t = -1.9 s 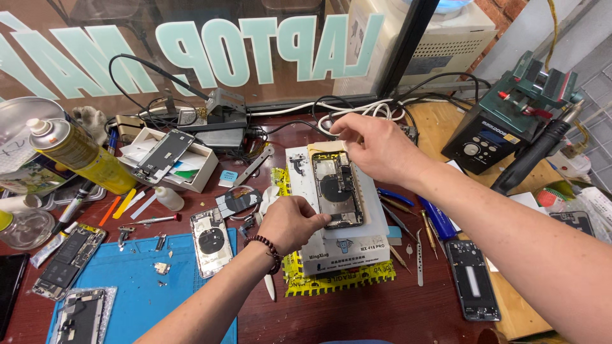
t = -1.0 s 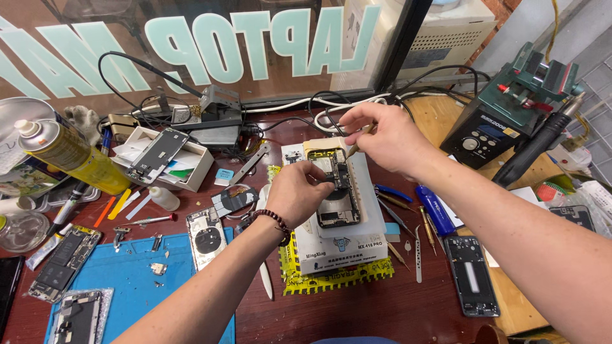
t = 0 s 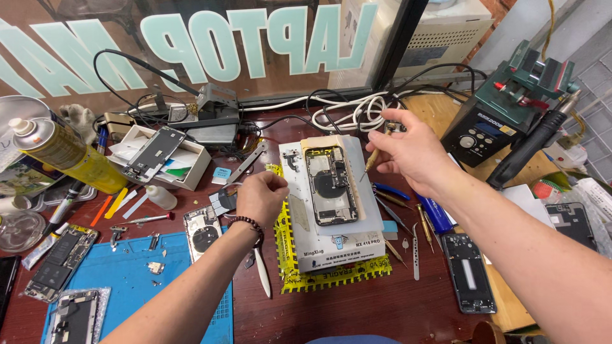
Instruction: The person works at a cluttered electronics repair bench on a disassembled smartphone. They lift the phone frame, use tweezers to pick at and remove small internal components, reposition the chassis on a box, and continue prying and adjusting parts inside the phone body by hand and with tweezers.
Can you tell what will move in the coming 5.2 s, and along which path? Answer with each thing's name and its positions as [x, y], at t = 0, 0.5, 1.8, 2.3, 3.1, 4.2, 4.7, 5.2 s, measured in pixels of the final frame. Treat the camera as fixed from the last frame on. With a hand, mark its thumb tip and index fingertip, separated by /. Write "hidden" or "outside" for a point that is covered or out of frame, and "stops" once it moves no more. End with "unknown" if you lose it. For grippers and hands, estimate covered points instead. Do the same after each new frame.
curved metal tweezers: [415, 252] [415, 252] [419, 219] [378, 182] [369, 194] [362, 179] [359, 194] [354, 197]
brass precision screwdriver: [375, 155] [405, 185] [446, 275] stops
left hand: [287, 189]/[283, 187] [294, 201]/[293, 195] [306, 191]/[306, 193] [315, 197]/[307, 193] [313, 201]/[306, 189] [316, 201]/[324, 174] [317, 202]/[323, 173] [314, 202]/[318, 174]
right hand: [373, 135]/[380, 114] [397, 171]/[403, 152] [415, 233]/[423, 227] [379, 190]/[371, 184] [371, 197]/[369, 188] [365, 180]/[360, 175] [358, 197]/[354, 187] [355, 200]/[353, 189]

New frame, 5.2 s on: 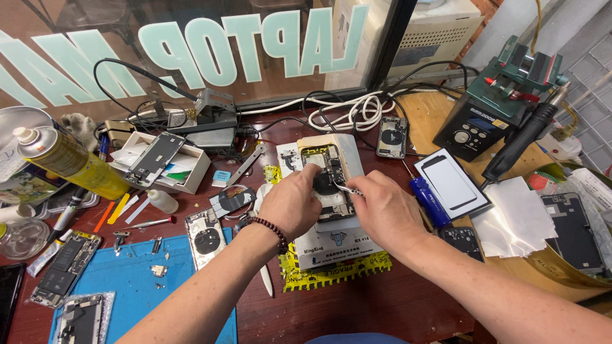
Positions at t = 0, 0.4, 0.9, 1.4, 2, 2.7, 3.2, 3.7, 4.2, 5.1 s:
curved metal tweezers: [348, 189] [346, 188] [346, 189] [344, 186] [352, 174] [356, 176] [356, 182] [357, 185] [351, 186] [351, 173]
left hand: [312, 200]/[315, 172] [316, 201]/[326, 170] [317, 203]/[326, 171] [315, 202]/[318, 177] [315, 204]/[318, 178] [313, 204]/[321, 170] [314, 205]/[329, 183] stops
right hand: [352, 196]/[350, 186] [353, 195]/[350, 187] [351, 198]/[350, 189] [352, 193]/[350, 185] [361, 179]/[360, 173] [364, 183]/[360, 176] [366, 186]/[363, 181] [368, 191]/[363, 185] [362, 191]/[359, 183] [360, 178]/[357, 173]

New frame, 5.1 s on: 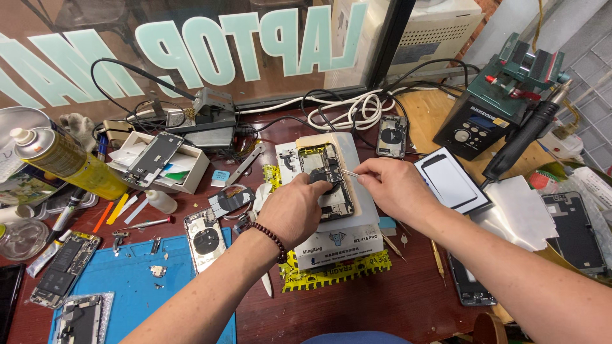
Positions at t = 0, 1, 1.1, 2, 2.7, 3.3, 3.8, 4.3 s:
curved metal tweezers: [351, 173] [344, 167] [346, 173] [340, 183] [339, 182] [340, 185] [352, 171] [350, 171]
left hand: [313, 205]/[327, 187] [319, 186]/[310, 182] [318, 186]/[305, 171] [319, 189]/[312, 179] stops
right hand: [360, 178]/[357, 172] [349, 175]/[349, 174] [354, 181]/[352, 172] [346, 190]/[352, 188] [345, 189]/[349, 186] [345, 191]/[348, 188] [360, 177]/[355, 170] [358, 180]/[350, 171]

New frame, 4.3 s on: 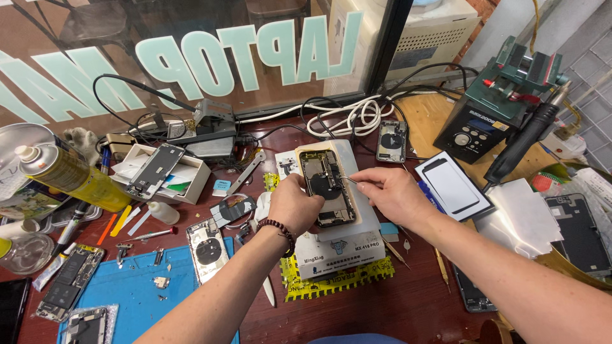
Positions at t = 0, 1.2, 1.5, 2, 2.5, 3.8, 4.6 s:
curved metal tweezers: [351, 179] [346, 174] [347, 171] [346, 170] [347, 171] [329, 148] [326, 133]
left hand: [319, 200]/[311, 190] [316, 203]/[299, 174] stops
right hand: [359, 187]/[351, 179] [347, 181]/[345, 169] [353, 177]/[350, 169] [353, 177]/[349, 169] [352, 176]/[348, 168] [336, 144]/[336, 148] [325, 153]/[323, 146]

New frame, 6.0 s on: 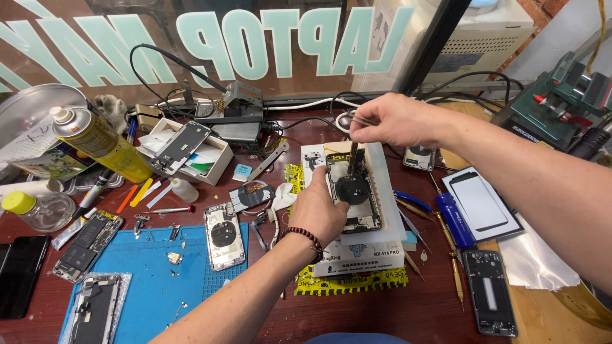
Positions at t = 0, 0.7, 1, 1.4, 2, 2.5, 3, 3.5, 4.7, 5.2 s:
curved metal tweezers: [363, 121] [427, 95] [431, 111] [432, 130] [443, 127] [428, 133] [405, 144] [406, 150] [432, 161] [430, 172]
phone logic board: [355, 159] [370, 132] [367, 145] [372, 147] [378, 152] [374, 165] [360, 187] [358, 194] [308, 221] [394, 197]
left hand: [345, 208]/[322, 169] [337, 136]/[348, 142] [341, 157]/[333, 130] [345, 155]/[347, 146] [349, 164]/[345, 140] [357, 180]/[351, 155] [336, 195]/[344, 180] [335, 199]/[346, 190] [300, 231]/[300, 223] [364, 194]/[368, 190]
right hand: [357, 139]/[360, 140] [406, 113]/[402, 117] [406, 140]/[401, 130] [401, 152]/[397, 142] [412, 143]/[409, 138] [401, 152]/[396, 145] [379, 159]/[375, 153] [381, 168]/[376, 162] [414, 175]/[406, 168] [414, 180]/[405, 181]

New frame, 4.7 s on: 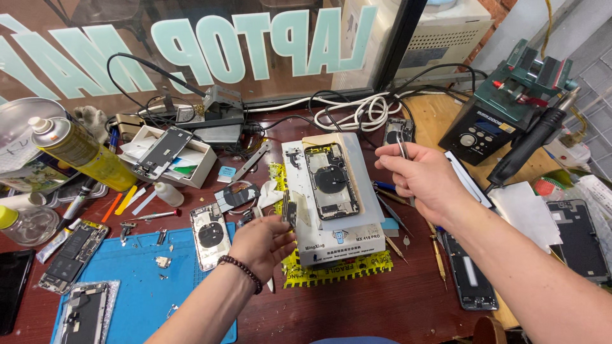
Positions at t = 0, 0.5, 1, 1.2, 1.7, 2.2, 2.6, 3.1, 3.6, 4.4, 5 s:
curved metal tweezers: [402, 146] [400, 155] [416, 174] [419, 162] [391, 150] [362, 138] [375, 134] [395, 142] [386, 171] [351, 174] [354, 175]
phone logic board: [289, 210] [369, 177] [408, 160] [408, 151] [397, 145] [397, 140] [398, 134] stops
phone logic board: hidden hidden hidden hidden hidden hidden [351, 141] [363, 143] [359, 181] [327, 183] [334, 183]
left hand: [285, 224]/[284, 217] [340, 181]/[345, 177] [345, 160]/[346, 159] [328, 154]/[329, 151] [305, 141]/[307, 139] [295, 142]/[298, 139] [294, 148]/[297, 147] [323, 168]/[326, 167] [325, 190]/[327, 189] [316, 190]/[317, 185] [328, 190]/[331, 183]
right hand: [386, 160]/[379, 155] [386, 164]/[378, 167] [421, 164]/[420, 168] [418, 156]/[418, 157] [410, 151]/[410, 151] [349, 154]/[351, 150] [360, 148]/[361, 144] [381, 153]/[381, 147] [371, 183]/[369, 184] [342, 189]/[346, 182] [345, 183]/[349, 181]

